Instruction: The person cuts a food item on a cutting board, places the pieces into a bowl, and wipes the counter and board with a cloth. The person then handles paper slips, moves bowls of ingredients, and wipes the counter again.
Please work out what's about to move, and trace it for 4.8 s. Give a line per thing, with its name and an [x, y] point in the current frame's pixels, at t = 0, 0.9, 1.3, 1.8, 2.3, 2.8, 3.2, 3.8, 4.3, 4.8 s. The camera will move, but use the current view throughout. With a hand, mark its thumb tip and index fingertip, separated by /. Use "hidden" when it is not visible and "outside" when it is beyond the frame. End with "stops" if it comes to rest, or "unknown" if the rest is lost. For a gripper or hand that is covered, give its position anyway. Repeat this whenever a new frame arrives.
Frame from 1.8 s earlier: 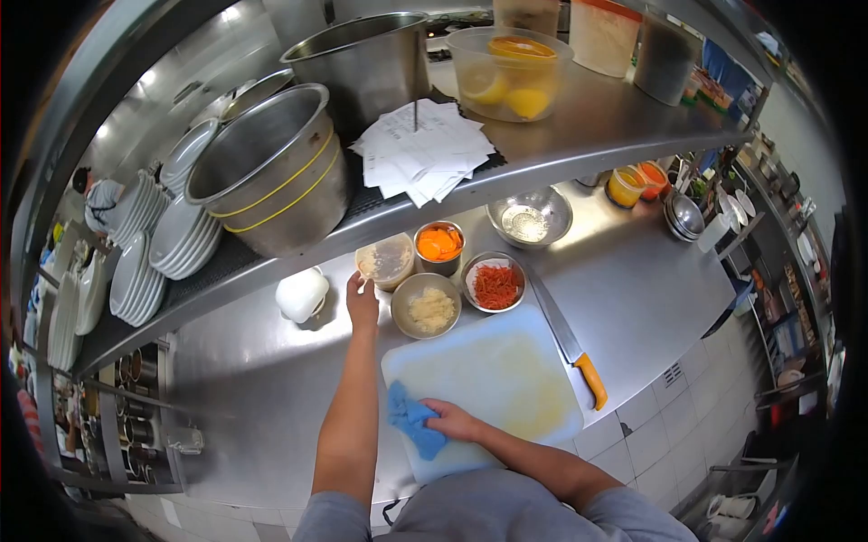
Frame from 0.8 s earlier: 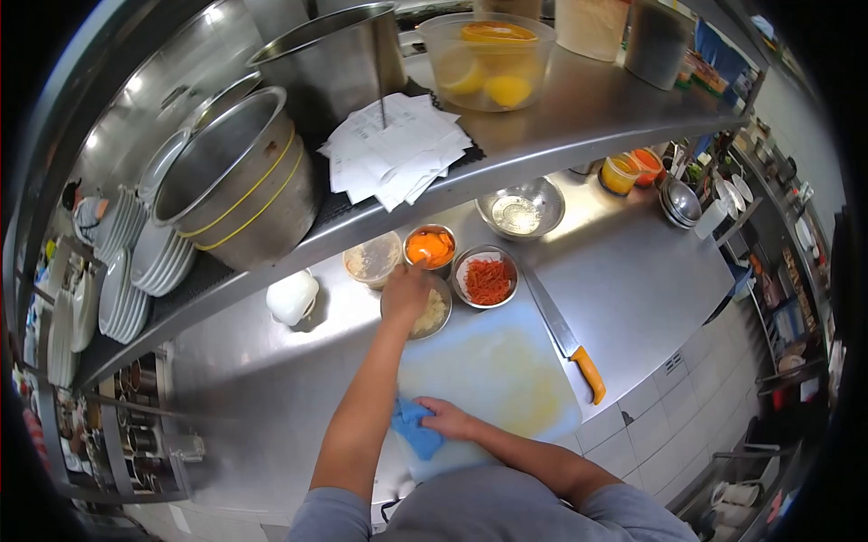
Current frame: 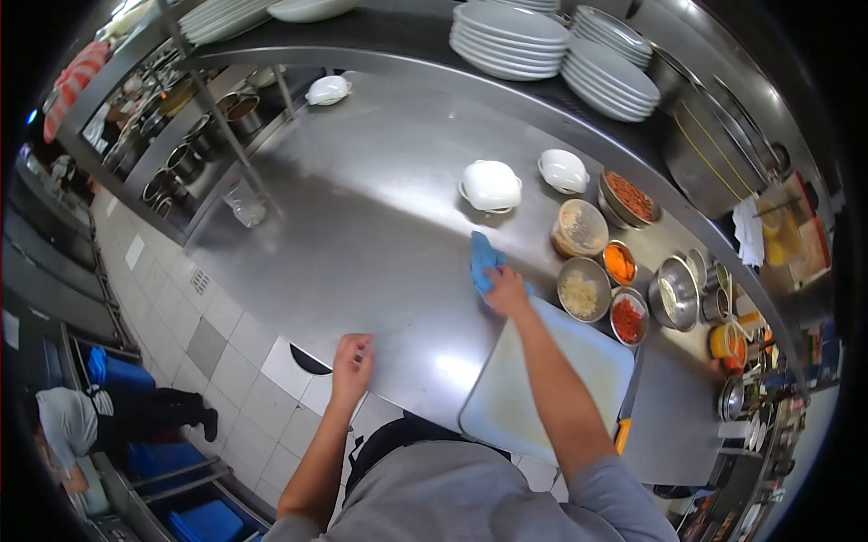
blue cleaning cloth: [484, 263] [394, 336] [403, 326] [399, 325] [400, 326] [398, 325] [420, 318] [290, 343] [398, 305] [220, 246]
steel cup of carrot slices: [617, 263] [618, 262] [615, 262] [636, 249] [555, 240] [536, 258] stops
left hand: [370, 345]/[368, 334] [421, 350]/[415, 321] [437, 335]/[429, 315] [435, 335]/[426, 316] [435, 335]/[424, 316] [437, 333]/[424, 313] [445, 339]/[444, 317] [291, 339]/[265, 320] [382, 334]/[391, 315] [236, 224]/[210, 215]
right hand: [493, 286]/[489, 268] [639, 264]/[640, 262] [632, 268]/[630, 271] [657, 252]/[656, 256] [586, 236]/[585, 239] [562, 252]/[566, 258] [529, 269]/[526, 265] [509, 370]/[503, 366] [345, 372]/[344, 368] [365, 340]/[364, 337]

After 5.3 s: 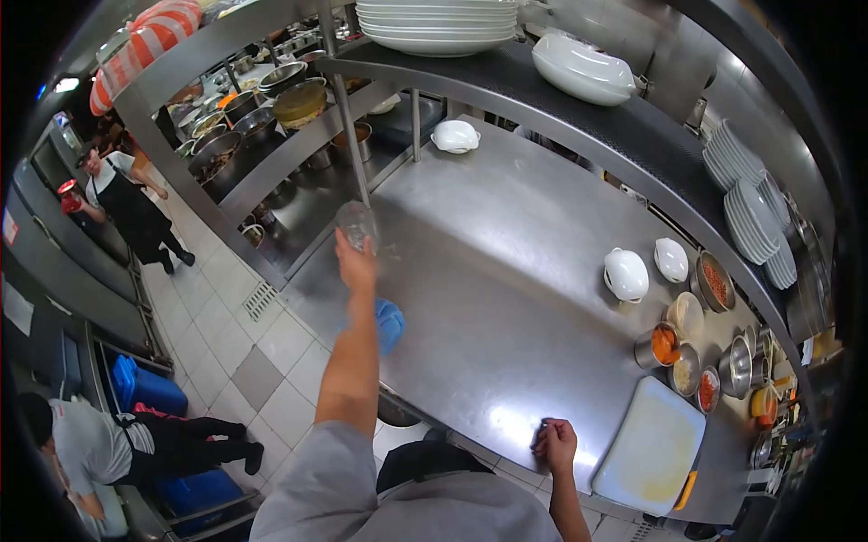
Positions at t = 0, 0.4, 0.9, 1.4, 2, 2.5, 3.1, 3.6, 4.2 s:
blue cleaning cloth: [388, 325] [388, 316] [407, 241] [510, 355] [511, 285] [457, 272] [528, 349] [342, 342] [560, 449]
clear glass mug: [357, 226] [337, 220] stops
left hand: [370, 235]/[335, 227] [406, 324]/[381, 300] [424, 228]/[413, 224] [515, 376]/[529, 361] [523, 297]/[524, 275] [477, 277]/[470, 257] [536, 366]/[547, 348] [345, 345]/[342, 326] [565, 457]/[579, 446]
right hand: [550, 423]/[547, 421] [551, 421]/[548, 419] [548, 415]/[547, 414] [551, 416]/[548, 415] [551, 417]/[549, 416] [553, 418]/[551, 417] [550, 419]/[548, 419] [549, 447]/[548, 444] outside

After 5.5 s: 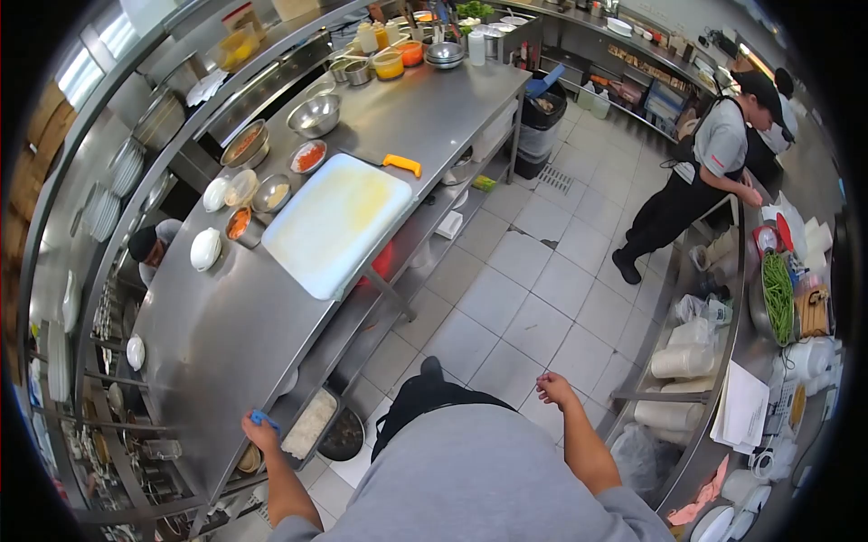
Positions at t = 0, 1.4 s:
blue cleaning cloth: [264, 423] [426, 116]
left hand: [261, 416]/[249, 406] [433, 117]/[428, 115]
right hand: [537, 378]/[537, 378] [582, 274]/[581, 280]

